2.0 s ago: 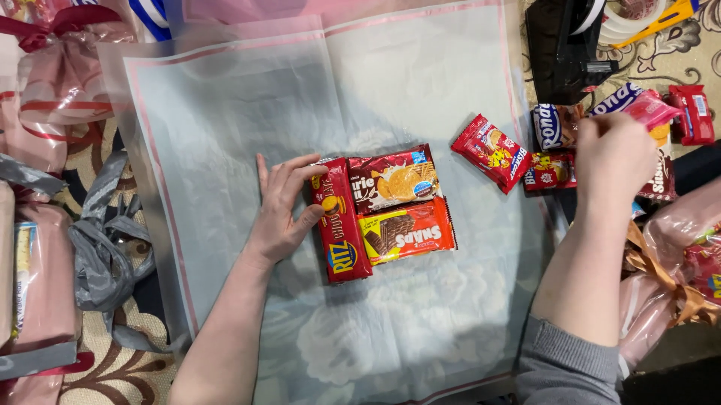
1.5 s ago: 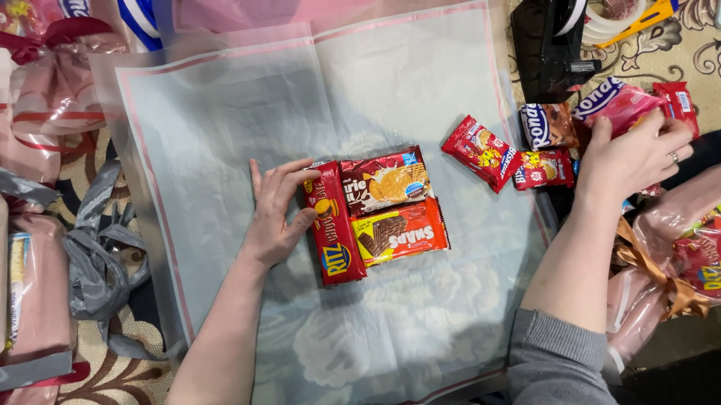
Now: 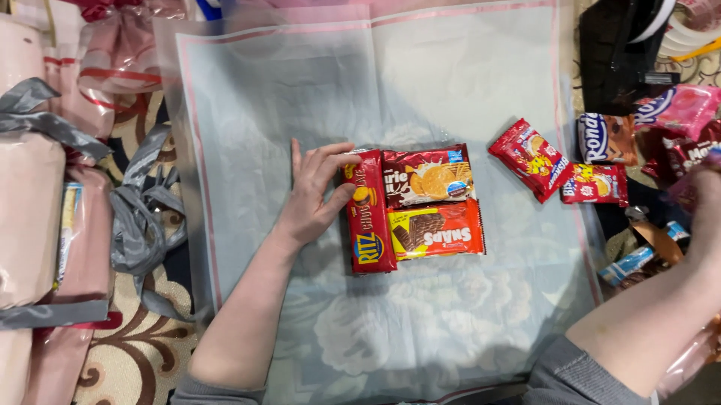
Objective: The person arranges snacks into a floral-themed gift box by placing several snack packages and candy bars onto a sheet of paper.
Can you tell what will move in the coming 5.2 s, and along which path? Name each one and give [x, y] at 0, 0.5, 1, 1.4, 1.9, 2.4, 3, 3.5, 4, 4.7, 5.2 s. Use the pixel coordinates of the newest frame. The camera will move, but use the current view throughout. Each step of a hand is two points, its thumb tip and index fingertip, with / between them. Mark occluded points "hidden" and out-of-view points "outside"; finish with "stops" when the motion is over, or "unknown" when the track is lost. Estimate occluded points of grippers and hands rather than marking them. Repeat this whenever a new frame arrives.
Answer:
pink and blue JellyGum packet: [693, 182] [479, 169] [419, 181] [380, 190] [362, 191] [373, 186] [375, 186] [374, 185] [374, 187] [363, 189] [366, 189]
dark red Marie Susu packet: [689, 154] [689, 154] [689, 154] [689, 154] [689, 154] [689, 154] [689, 154] outside [715, 135] stops
left hand: [353, 186]/[358, 163] [365, 180]/[368, 172] [397, 185]/[395, 167] [363, 163]/[358, 155] [362, 168]/[364, 156] [378, 204]/[368, 161] [368, 193]/[363, 164] [367, 191]/[362, 164] [367, 192]/[362, 166] [365, 197]/[361, 161] [366, 199]/[363, 162]
right hand: [693, 168]/[698, 161] [491, 161]/[508, 154] [450, 176]/[467, 159] [406, 211]/[411, 190] [391, 226]/[393, 209] [387, 223]/[390, 213] [620, 178]/[642, 183] [682, 205]/[697, 169] [679, 178]/[680, 167] [662, 182]/[684, 176] [532, 189]/[556, 137]

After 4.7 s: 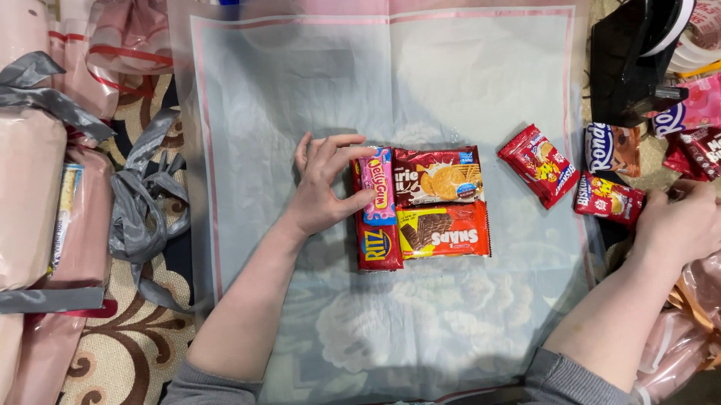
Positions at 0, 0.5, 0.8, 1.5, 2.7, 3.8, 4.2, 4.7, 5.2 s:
red Biskuat packet: [539, 165] [541, 161] [540, 160] [449, 174] [445, 200] [451, 188] [442, 171] [442, 172] [436, 173]
right hand: [659, 191]/[680, 186] [538, 193]/[563, 142] [539, 192]/[563, 138] [466, 202]/[458, 139] [459, 234]/[450, 175] [460, 219]/[450, 161] [453, 197]/[440, 141] [452, 196]/[443, 141] [446, 198]/[435, 140]

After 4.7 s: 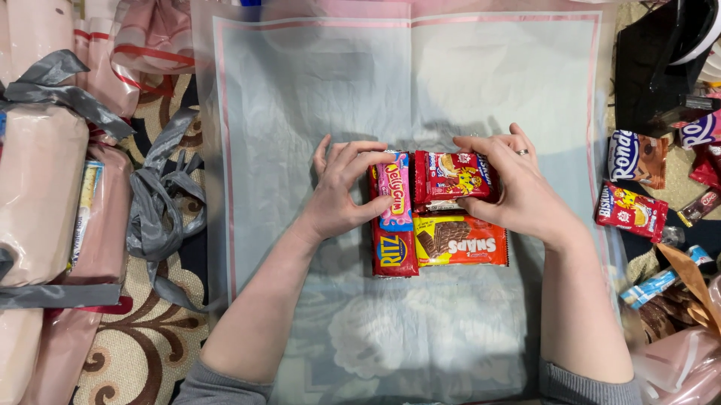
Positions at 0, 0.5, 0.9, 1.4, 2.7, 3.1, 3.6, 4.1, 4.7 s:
pink and blue JellyGum packet: [394, 191] [394, 191] [396, 192] [393, 193] [397, 197] [393, 195] [390, 195] [392, 201] [360, 181]
left hand: [392, 200]/[392, 163] [393, 202]/[393, 166] [392, 203]/[395, 165] [393, 204]/[394, 164] [401, 207]/[409, 189] [402, 212]/[396, 164] [404, 214]/[396, 161] [412, 236]/[400, 143] [373, 197]/[358, 124]
right hand: [465, 201]/[457, 145] [458, 203]/[449, 144] [487, 198]/[489, 131] [457, 203]/[451, 143] [464, 205]/[465, 140] [465, 203]/[463, 138] [460, 204]/[454, 142] [457, 202]/[456, 137] [463, 202]/[458, 138]

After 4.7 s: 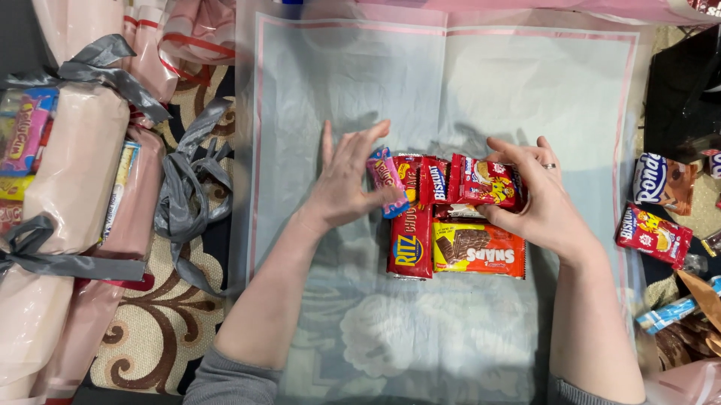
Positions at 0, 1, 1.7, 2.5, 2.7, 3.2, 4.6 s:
pink and blue JellyGum packet: [388, 181] [393, 177] [420, 187] [425, 194] [429, 194] [429, 195] [429, 189]
left hand: [400, 197]/[389, 125] [397, 156]/[390, 138] [433, 195]/[428, 155] [434, 244]/[427, 156] [427, 234]/[427, 162] [422, 231]/[426, 164] [384, 162]/[392, 155]
right hand: [487, 211]/[488, 146] [486, 212]/[486, 147] [486, 214]/[486, 149] [489, 218]/[498, 148] [512, 214]/[522, 146] [511, 213]/[516, 146] outside

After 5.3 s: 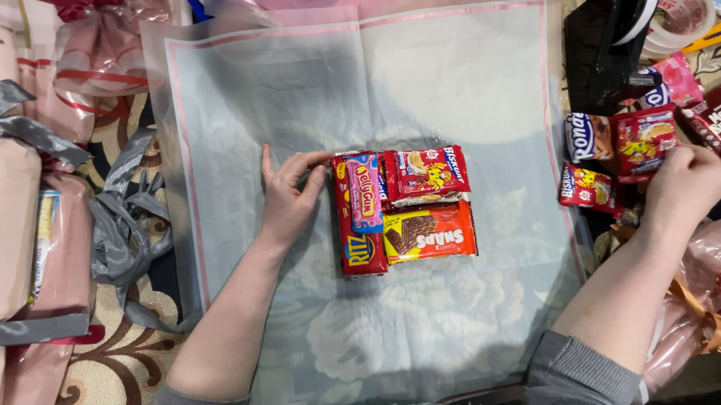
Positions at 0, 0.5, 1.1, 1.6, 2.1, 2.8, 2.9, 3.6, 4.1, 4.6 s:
brown and blue Ronde packet: [589, 137] [589, 137] [589, 137] [589, 137] [585, 137] [555, 149] [556, 148] [514, 141] [506, 143] [508, 143]
red Biskuat packet: [644, 142] [622, 138] [624, 138] [624, 127] [629, 134] [636, 153] stops
left hand: [324, 168]/[332, 161] [322, 173]/[326, 165] [395, 244]/[401, 234] [387, 235]/[396, 227] [294, 159]/[309, 164] [302, 157]/[315, 166] [302, 157]/[315, 166] [304, 156]/[317, 161] [302, 160]/[314, 169] [306, 161]/[316, 169]
right hand: [690, 154]/[668, 153] [616, 159]/[643, 155] [620, 157]/[641, 154] [615, 142]/[617, 133] [590, 144]/[610, 144] [541, 156]/[580, 150] [544, 150]/[578, 139] [503, 172]/[532, 127] [507, 177]/[522, 132] [516, 173]/[529, 129]

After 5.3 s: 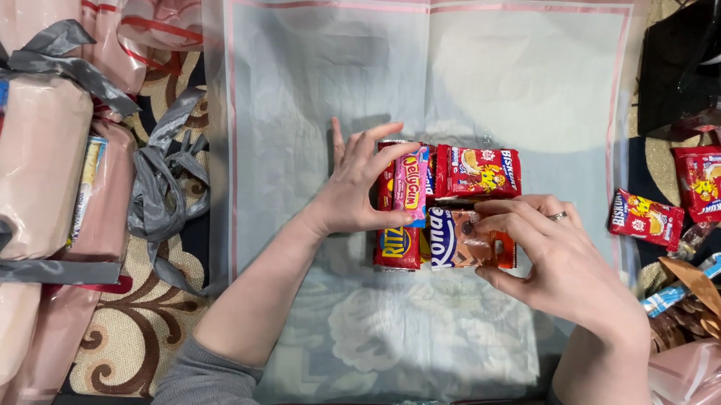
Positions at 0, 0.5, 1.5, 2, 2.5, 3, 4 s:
brown and blue Ronde packet: [469, 239] [631, 177] [632, 191] stops
blue and white wafer roll stick: [676, 292] [676, 292] [680, 182] [488, 212] [487, 213] [476, 213] [472, 208]
left hand: [414, 219]/[415, 147] [412, 217]/[410, 146] [419, 229]/[420, 143] [417, 228]/[419, 147] [419, 229]/[419, 147] [417, 229]/[418, 146] [432, 248]/[436, 255]
right hand: [477, 272]/[478, 238] [623, 203]/[652, 182] outside/[720, 212] [544, 227]/[548, 215] [533, 225]/[535, 216] [525, 233]/[527, 220] [516, 218]/[524, 213]

